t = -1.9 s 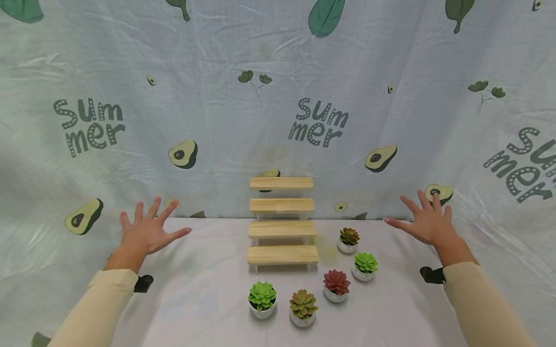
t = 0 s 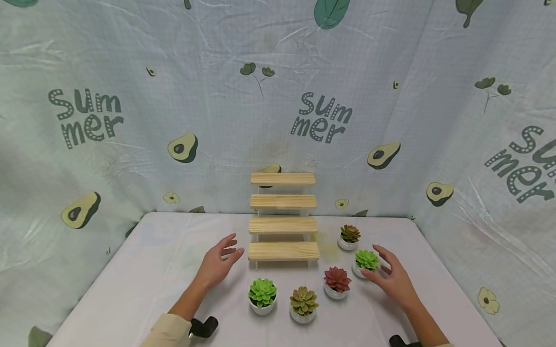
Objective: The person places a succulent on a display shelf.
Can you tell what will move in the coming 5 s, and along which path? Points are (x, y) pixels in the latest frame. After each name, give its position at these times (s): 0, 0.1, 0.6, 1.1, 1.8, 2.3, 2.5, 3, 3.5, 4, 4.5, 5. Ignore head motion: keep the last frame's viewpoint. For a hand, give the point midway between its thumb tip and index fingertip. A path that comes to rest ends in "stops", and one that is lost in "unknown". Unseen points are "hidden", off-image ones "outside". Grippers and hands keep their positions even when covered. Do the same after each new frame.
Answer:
small bright green succulent in white pot: (366, 263) (366, 263) (366, 263) (366, 264) (366, 263) (366, 264) (366, 264) (365, 264) (365, 265) (359, 256) (343, 238) (324, 223)
left hand: (236, 242) (237, 241) (247, 246) stops
right hand: (364, 256) (363, 256) (359, 258) (360, 261) (360, 263) (360, 263) (359, 263) (359, 263) (358, 264) (352, 254) (337, 238) (318, 224)

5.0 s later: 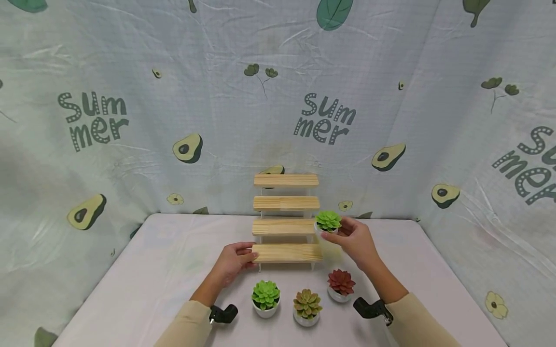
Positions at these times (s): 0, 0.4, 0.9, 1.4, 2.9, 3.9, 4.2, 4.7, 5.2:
small bright green succulent in white pot: (328, 225) (314, 211) (299, 193) (286, 181) (271, 172) stops
right hand: (322, 225) (310, 211) (294, 195) (281, 183) (266, 172) (286, 171) (301, 183) (317, 219) (325, 252)

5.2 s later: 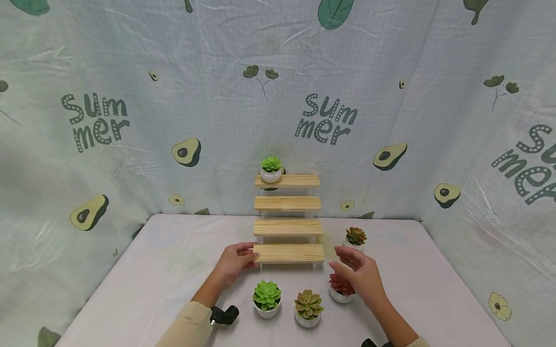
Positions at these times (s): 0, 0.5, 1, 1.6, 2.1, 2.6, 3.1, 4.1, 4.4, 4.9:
red succulent in white pot: (342, 288) (342, 288) (342, 288) (342, 285) (342, 285) (342, 283) (342, 269) (331, 236) (327, 227) (322, 213)
right hand: (329, 254) (335, 269) (338, 279) (337, 283) (336, 284) (336, 282) (337, 268) (326, 238) (324, 229) (319, 215)

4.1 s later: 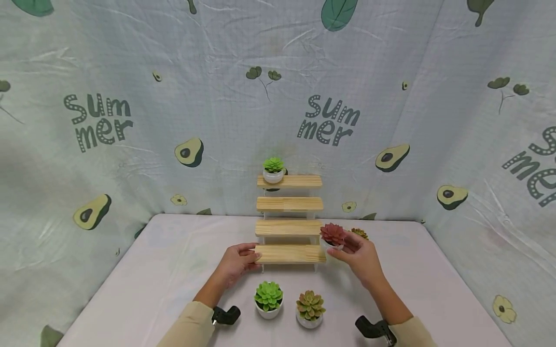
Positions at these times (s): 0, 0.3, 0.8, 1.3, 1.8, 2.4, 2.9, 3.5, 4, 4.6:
red succulent in white pot: (333, 238) (329, 229) (323, 214) (318, 199) (313, 185) (310, 173) stops
right hand: (328, 239) (326, 230) (321, 216) (314, 200) (310, 185) (307, 174) (305, 173) (304, 173) (307, 174) (326, 189)

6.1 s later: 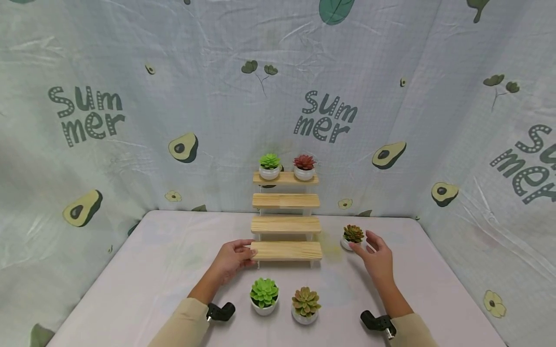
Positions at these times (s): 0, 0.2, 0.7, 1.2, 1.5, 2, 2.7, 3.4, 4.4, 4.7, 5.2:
small dark olive-brown succulent in white pot: (352, 237) (352, 237) (351, 237) (351, 237) (351, 238) (352, 238) (353, 238) (348, 241) (332, 225) (320, 219) (301, 208)
right hand: (355, 236) (355, 237) (351, 236) (349, 237) (348, 238) (348, 239) (348, 239) (343, 241) (325, 227) (313, 220) (296, 210)

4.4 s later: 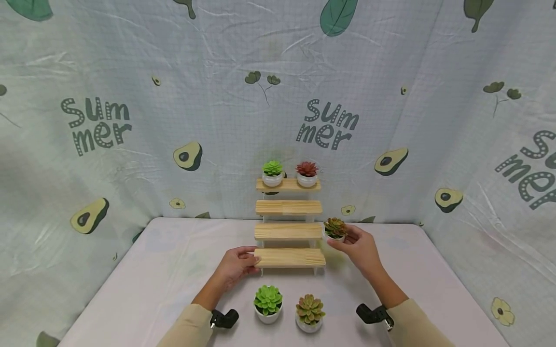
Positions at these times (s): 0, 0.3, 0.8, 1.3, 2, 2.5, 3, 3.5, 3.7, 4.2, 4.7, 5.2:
small dark olive-brown succulent in white pot: (334, 231) (323, 225) (303, 214) (290, 205) (278, 198) (275, 198) stops
right hand: (328, 233) (316, 226) (299, 216) (285, 206) (273, 198) (271, 200) (269, 199) (272, 200) (278, 201) (290, 219) (299, 245) (300, 281)

